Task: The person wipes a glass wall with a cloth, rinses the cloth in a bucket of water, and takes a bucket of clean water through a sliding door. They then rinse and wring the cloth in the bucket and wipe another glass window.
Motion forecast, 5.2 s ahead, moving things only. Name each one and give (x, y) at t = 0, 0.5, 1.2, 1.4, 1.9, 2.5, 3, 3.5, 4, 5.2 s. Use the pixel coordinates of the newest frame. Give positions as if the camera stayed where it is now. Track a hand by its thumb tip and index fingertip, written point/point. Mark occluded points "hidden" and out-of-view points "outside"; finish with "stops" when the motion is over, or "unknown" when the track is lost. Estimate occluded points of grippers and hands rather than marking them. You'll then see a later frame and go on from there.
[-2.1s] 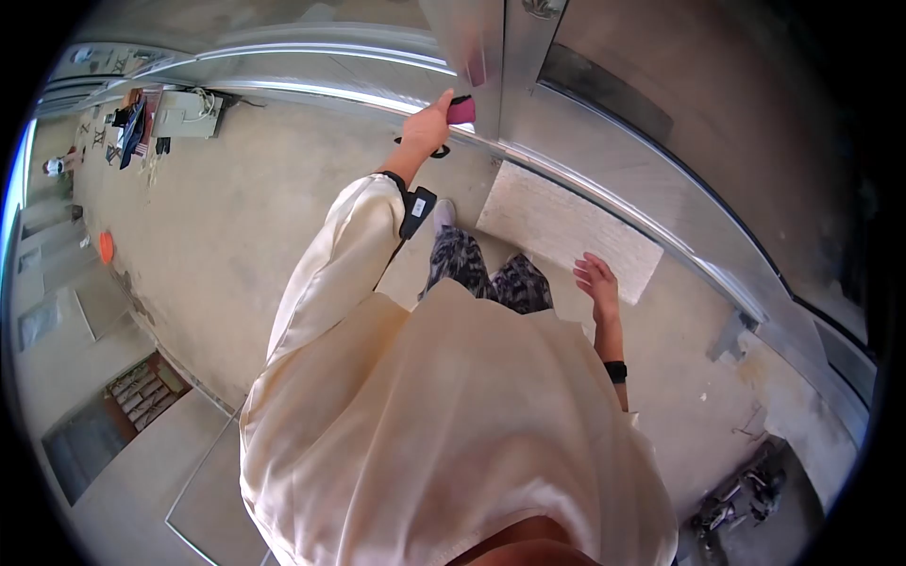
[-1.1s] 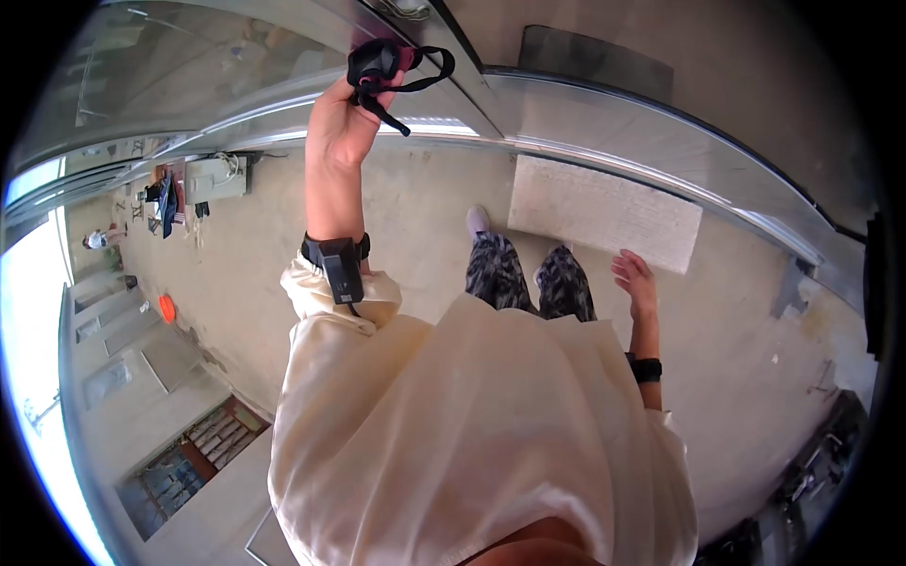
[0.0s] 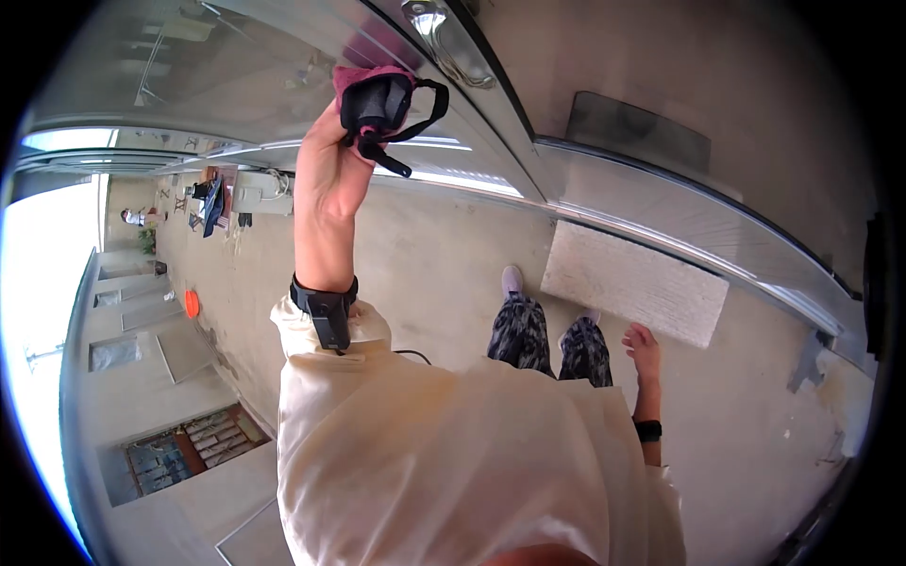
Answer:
magenta cloth with black trim: (374, 102) (376, 51) (452, 117) (488, 212) outside hidden (371, 2) (537, 200) (471, 89) (475, 93)
left hand: (353, 111)/(367, 80) (391, 86)/(336, 43) (456, 153)/(436, 109) (468, 213)/(459, 180) (345, 1)/outside unknown
right hand: (634, 331)/(633, 324) (642, 325)/(642, 318) (631, 333)/(631, 326) (625, 303)/(624, 295) (598, 288)/(594, 279) (618, 278)/(614, 269) (622, 287)/(618, 278) (525, 206)/(534, 182) (454, 85)/(479, 62) (457, 77)/(485, 67)

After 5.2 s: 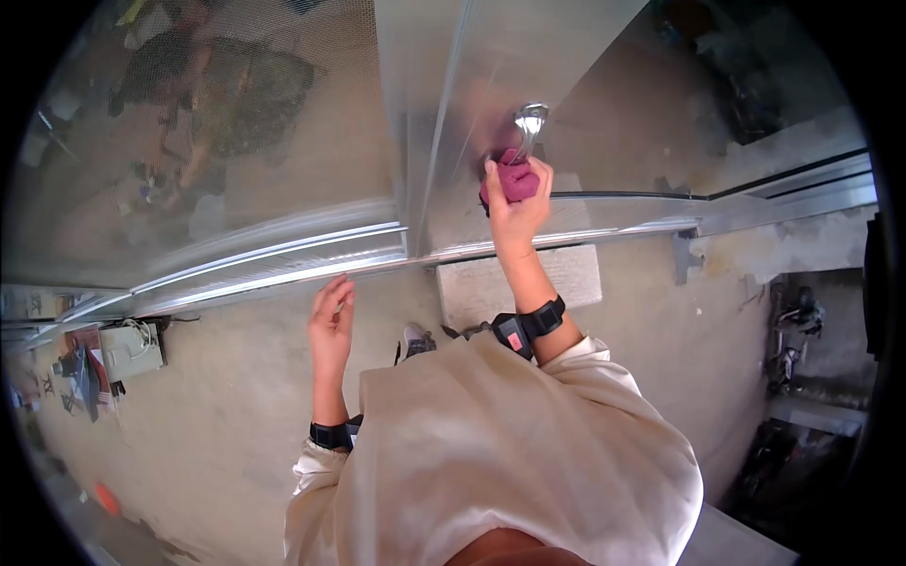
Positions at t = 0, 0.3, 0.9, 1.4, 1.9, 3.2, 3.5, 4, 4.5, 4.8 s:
magenta cloth with black trim: (511, 180) (505, 190) (515, 200) (474, 270) (510, 265) (539, 200) (631, 199) (547, 202) (689, 201) (704, 200)
left hand: (351, 299)/(351, 283) (360, 303)/(361, 288) (402, 305)/(405, 290) (469, 278)/(454, 255) (504, 255)/(502, 243) (406, 313)/(400, 298) (408, 325)/(404, 312) (489, 248)/(488, 227) (506, 159)/(484, 148) (503, 157)/(485, 151)
right hand: (485, 165)/(519, 157) (497, 184)/(524, 170) (525, 174)/(516, 171) (474, 254)/(462, 238) (526, 248)/(505, 245) (548, 211)/(543, 197) (621, 204)/(628, 193) (549, 216)/(561, 197) (690, 203)/(698, 197) (700, 203)/(707, 199)

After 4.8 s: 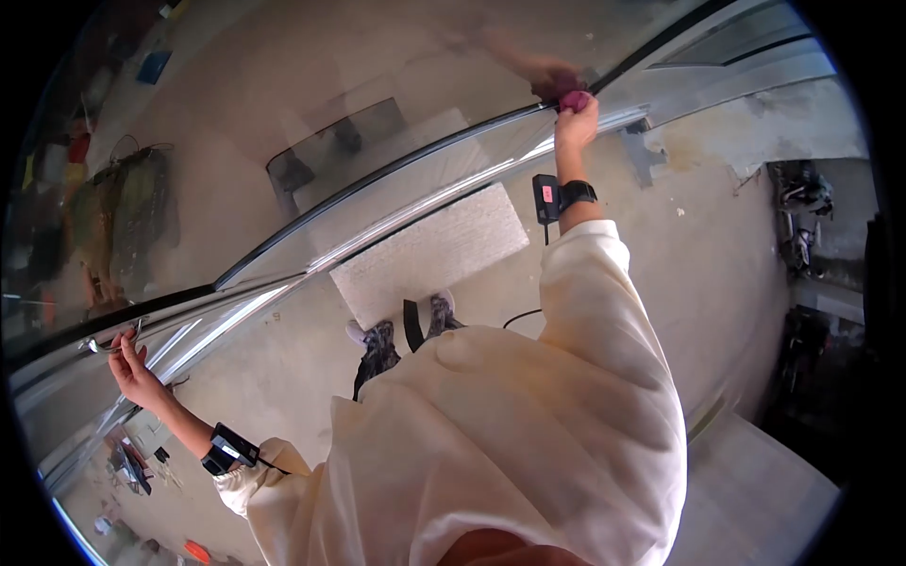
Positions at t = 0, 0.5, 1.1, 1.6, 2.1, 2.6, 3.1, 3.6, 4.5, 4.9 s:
magenta cloth with black trim: (572, 102) (467, 144) (215, 311) (432, 163) (541, 116) (261, 263) (241, 303) (258, 331) (48, 375) hidden
left hand: (122, 341)/(121, 333) (123, 341)/(121, 335) (126, 341)/(123, 337) (123, 344)/(122, 336) (122, 342)/(122, 336) (128, 343)/(127, 348) (134, 375)/(126, 364) (247, 339)/(247, 328) (113, 363)/(93, 369) (115, 345)/(117, 352)
right hand: (566, 109)/(577, 98) (465, 147)/(471, 132) (231, 309)/(208, 303) (439, 160)/(445, 145) (535, 101)/(533, 81) (262, 256)/(258, 245) (243, 308)/(239, 294) (254, 323)/(254, 296) (69, 367)/(40, 391) unknown

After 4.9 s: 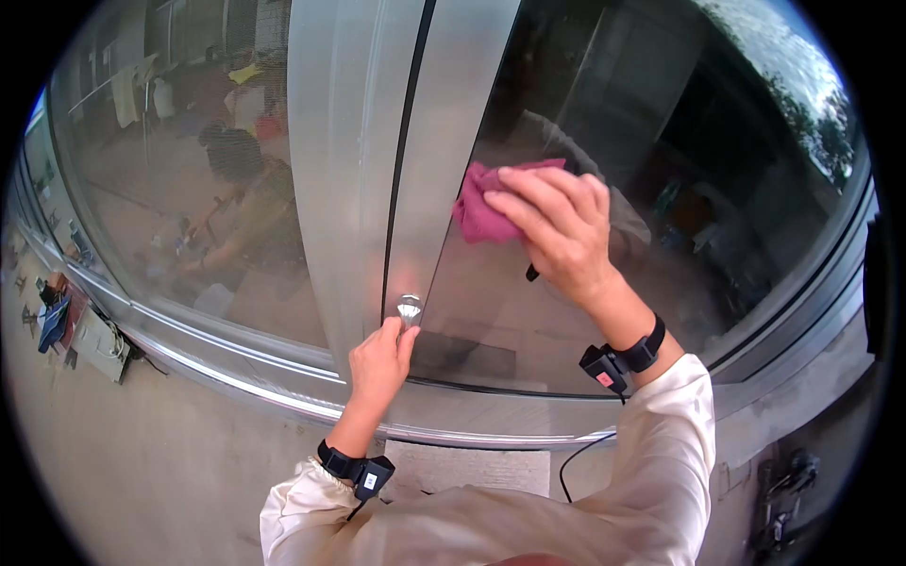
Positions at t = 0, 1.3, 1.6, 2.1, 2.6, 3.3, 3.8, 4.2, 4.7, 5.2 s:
magenta cloth with black trim: (495, 201) (618, 43) (744, 164) (692, 107) (806, 259) (802, 179) (762, 261) (712, 260) (616, 222) (757, 304)
right hand: (527, 215)/(506, 195) (577, 76)/(619, 10) (728, 168)/(770, 147) (659, 118)/(718, 79) (800, 251)/(809, 266) (820, 181)/(837, 182) (744, 255)/(773, 261) (693, 276)/(724, 247) (581, 258)/(624, 212) (748, 301)/(767, 306)

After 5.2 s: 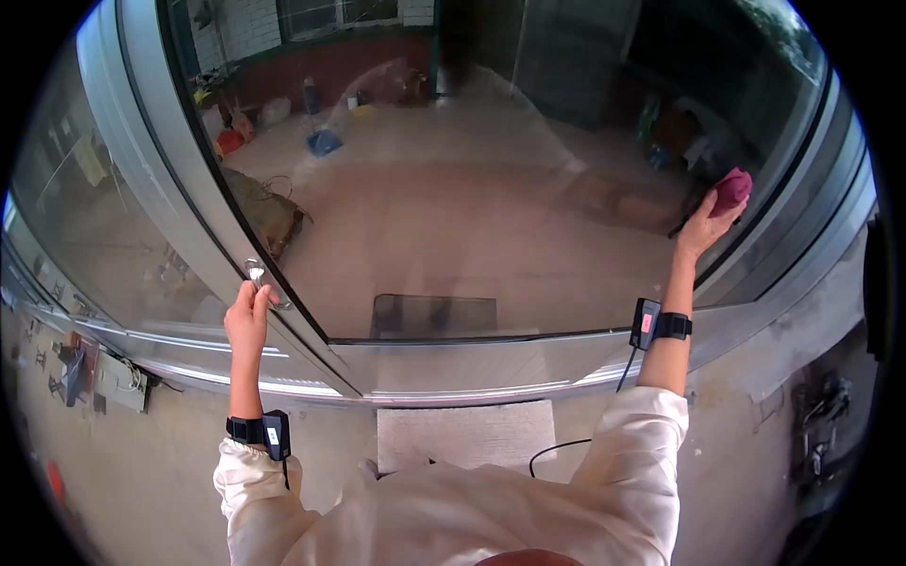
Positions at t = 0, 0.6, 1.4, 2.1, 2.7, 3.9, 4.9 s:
magenta cloth with black trim: (729, 192) (372, 196) (704, 269) (364, 303) (685, 264) (459, 325) (309, 255)
right hand: (713, 189)/(746, 195) (357, 231)/(360, 179) (702, 261)/(711, 269) (381, 314)/(356, 301) (673, 259)/(690, 265) (444, 320)/(479, 318) (322, 273)/(293, 259)

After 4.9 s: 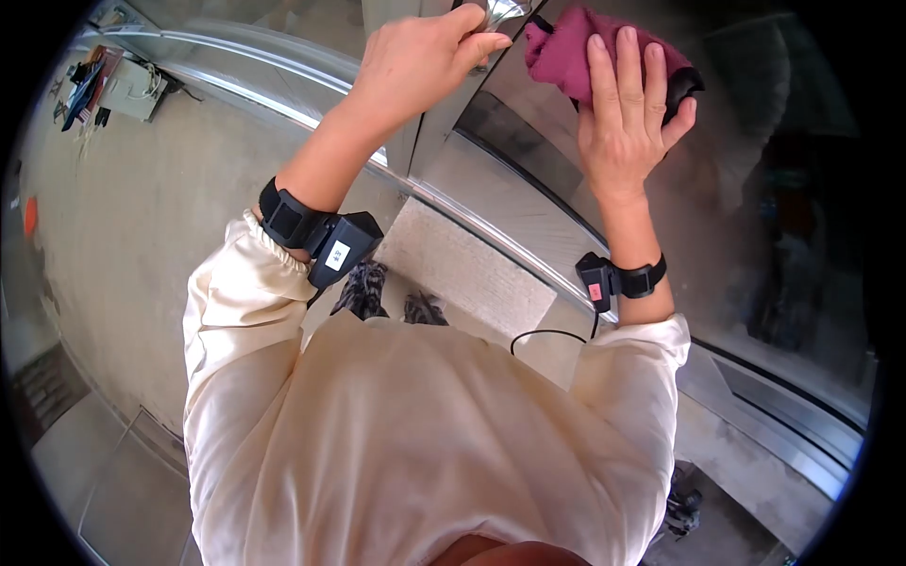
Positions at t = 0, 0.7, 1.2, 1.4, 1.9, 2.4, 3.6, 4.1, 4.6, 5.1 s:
magenta cloth with black trim: (602, 59) (579, 81) (570, 76) (488, 141) hidden (483, 165) (391, 193) (275, 232) (301, 222) (289, 215)
metal-framed glass door: (694, 177) (694, 177) (694, 177) (694, 177) (694, 177) (694, 177) (701, 156) (695, 227) (709, 279) (713, 301)
left hand: (511, 43)/(471, 38) (504, 45)/(465, 40) (499, 43)/(462, 43) (497, 43)/(461, 44) (507, 45)/(466, 42) (458, 62)/(448, 40) (380, 159)/(398, 164) (255, 213)/(272, 210) (286, 199)/(301, 204) (275, 194)/(287, 196)
right hand: (591, 90)/(578, 44) (586, 96)/(576, 73) (589, 90)/(575, 71) (506, 156)/(488, 136) unknown

